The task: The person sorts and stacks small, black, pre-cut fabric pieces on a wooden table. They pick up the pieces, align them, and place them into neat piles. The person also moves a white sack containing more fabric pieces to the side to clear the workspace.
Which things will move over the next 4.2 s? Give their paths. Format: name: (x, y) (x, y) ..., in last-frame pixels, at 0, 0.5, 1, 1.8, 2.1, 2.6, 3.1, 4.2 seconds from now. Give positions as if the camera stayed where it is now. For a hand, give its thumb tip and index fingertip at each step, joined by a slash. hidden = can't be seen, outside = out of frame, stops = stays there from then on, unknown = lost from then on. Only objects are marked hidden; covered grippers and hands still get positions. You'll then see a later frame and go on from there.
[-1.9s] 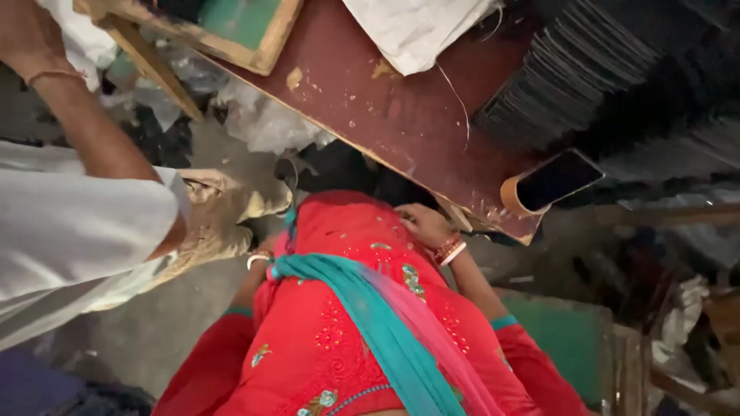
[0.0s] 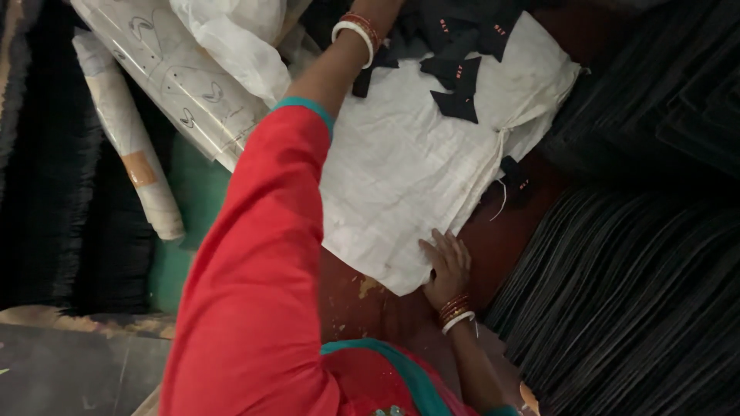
loose pile of black fabric pieces: hidden hidden (387, 133) (357, 281) (364, 316) (358, 337) (363, 338) (358, 333)
aligned stack of black fabric pieces: hidden hidden hidden hidden hidden hidden (294, 346) (245, 337)
right hand: (419, 263)/(421, 240) (422, 269)/(419, 248) (426, 283)/(418, 264) (413, 356)/(406, 350) (416, 354)/(409, 349) (396, 306)/(384, 298) (333, 352)/(323, 337) (361, 359)/(365, 340)

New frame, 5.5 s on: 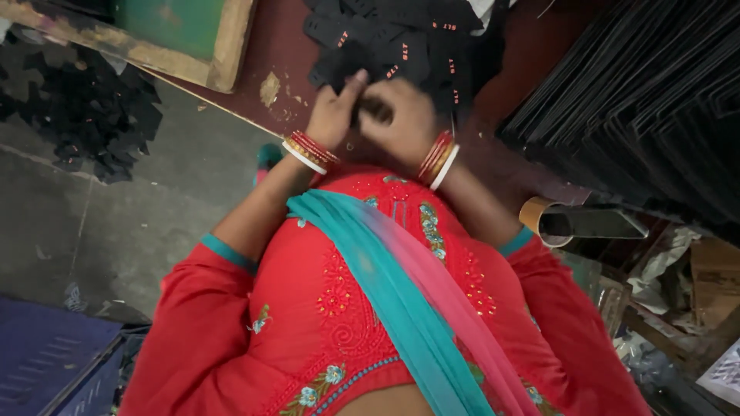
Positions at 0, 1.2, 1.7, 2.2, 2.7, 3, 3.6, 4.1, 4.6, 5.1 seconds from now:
aligned stack of black fabric pieces: (339, 67) (251, 52) (285, 66) (272, 63) (317, 81) (297, 59) (366, 80) (323, 64) (320, 64) (335, 72)
left hand: (363, 78)/(367, 98) (284, 68)/(280, 85) (306, 76)/(311, 96) (296, 73)/(292, 95) (333, 105)/(339, 114) (324, 80)/(318, 87) (379, 105)/(373, 89) (347, 83)/(334, 97) (343, 82)/(333, 100) (352, 96)/(350, 101)
right hand: (367, 113)/(376, 89) (364, 92)/(367, 79) (364, 84)/(370, 50) (368, 84)/(369, 54) (444, 42)/outside (459, 39)/(467, 26) (405, 78)/(405, 63) (453, 120)/(474, 80) (457, 98)/(480, 67) (422, 41)/(436, 11)

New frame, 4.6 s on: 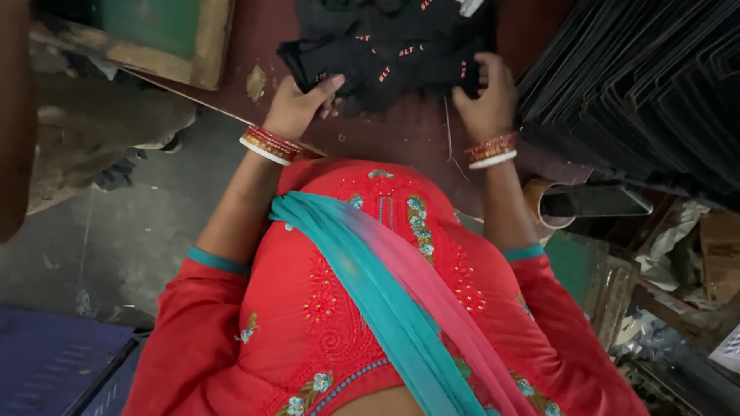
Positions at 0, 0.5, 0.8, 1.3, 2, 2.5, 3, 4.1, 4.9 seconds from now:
aligned stack of black fabric pieces: (314, 65) (330, 72) (288, 59) (328, 66) (341, 65) (316, 60) (357, 101) (288, 54) (324, 73)
left hand: (340, 81)/(330, 100) (350, 95)/(347, 100) (318, 75)/(318, 80) (347, 96)/(341, 89) (366, 110)/(346, 85) (348, 90)/(343, 86) (361, 149)/(354, 111) (312, 82)/(314, 75) (343, 112)/(340, 97)
right hand: (458, 88)/(479, 54) (418, 32)/outside (415, 48)/(428, 33) (435, 52)/(449, 15) (420, 117)/(405, 102) (451, 66)/(482, 52) (381, 127)/(379, 117) (432, 68)/(431, 26) (377, 88)/(376, 77)

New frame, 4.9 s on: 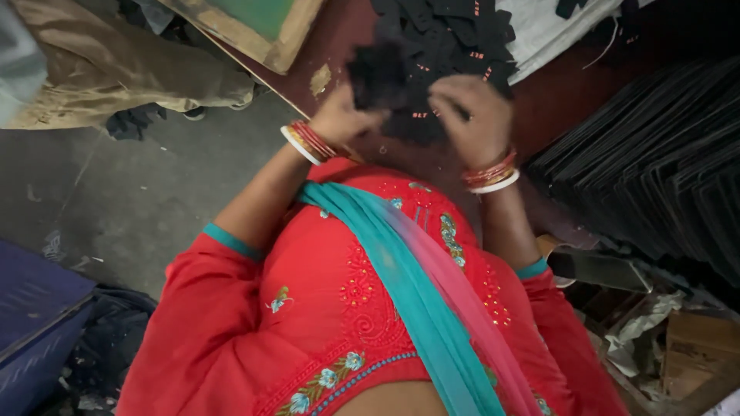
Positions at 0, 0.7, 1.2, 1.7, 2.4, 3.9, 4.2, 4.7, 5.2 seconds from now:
aligned stack of black fabric pieces: (377, 79) (319, 45) (326, 47) (371, 102) (316, 57) (330, 55) (323, 53) (363, 72) (323, 53)
left hand: (383, 119)/(384, 105) (348, 75)/(344, 67) (357, 88)/(348, 77) (376, 148)/(386, 111) (350, 90)/(343, 77) (361, 77)/(355, 61) (354, 78)/(350, 59) (373, 111)/(376, 96) (349, 74)/(343, 58)
right hand: (430, 106)/(433, 96) (408, 115)/(432, 86) (424, 131)/(435, 112) (395, 119)/(395, 117) (384, 90)/(397, 62) (388, 95)/(409, 60) (419, 84)/(427, 72) (400, 92)/(401, 75) (397, 99)/(415, 81)

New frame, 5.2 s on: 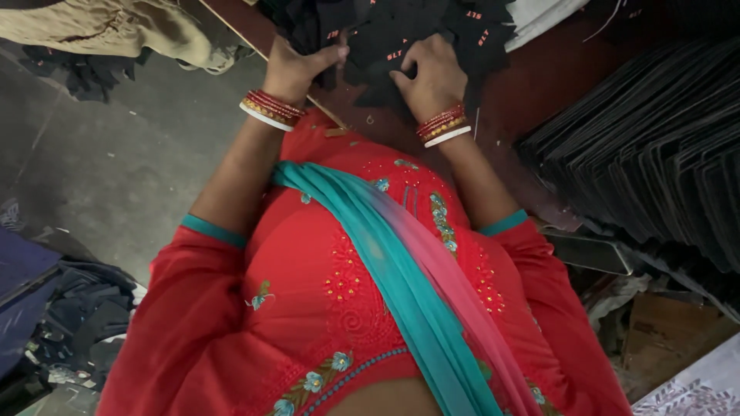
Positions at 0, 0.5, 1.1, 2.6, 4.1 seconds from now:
aligned stack of black fabric pieces: (312, 25) (303, 21) (365, 66) (300, 26) (304, 27)
left hand: (341, 50)/(335, 31) (339, 60)/(324, 27) (374, 114)/(365, 61) (330, 48)/(334, 25) (342, 58)/(336, 36)
right hand: (391, 78)/(411, 59) (393, 87)/(410, 61) (401, 87)/(402, 82) (387, 57)/(400, 51) (359, 59)/(354, 43)

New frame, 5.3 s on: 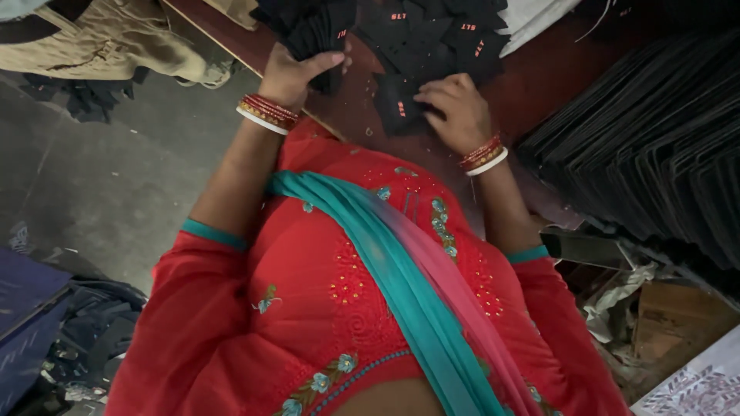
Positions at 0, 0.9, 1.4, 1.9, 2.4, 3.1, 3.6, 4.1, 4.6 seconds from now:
aligned stack of black fabric pieces: (308, 28) (306, 30) (329, 43) (291, 28) (360, 51) (315, 39) (332, 43) (308, 29) (304, 40)
left hand: (340, 58)/(339, 40) (345, 59)/(340, 38) (364, 71)/(355, 42) (334, 50)/(325, 22) (379, 89)/(380, 66) (353, 73)/(346, 44) (366, 71)/(357, 46) (348, 66)/(336, 34) (343, 70)/(329, 39)
right hand: (430, 117)/(417, 100) (431, 99)/(418, 81) (379, 90)/(379, 69) (412, 92)/(428, 79) (404, 62)/(399, 51) (421, 50)/(424, 25) (424, 51)/(424, 39) (420, 74)/(423, 72) (391, 88)/(408, 74)

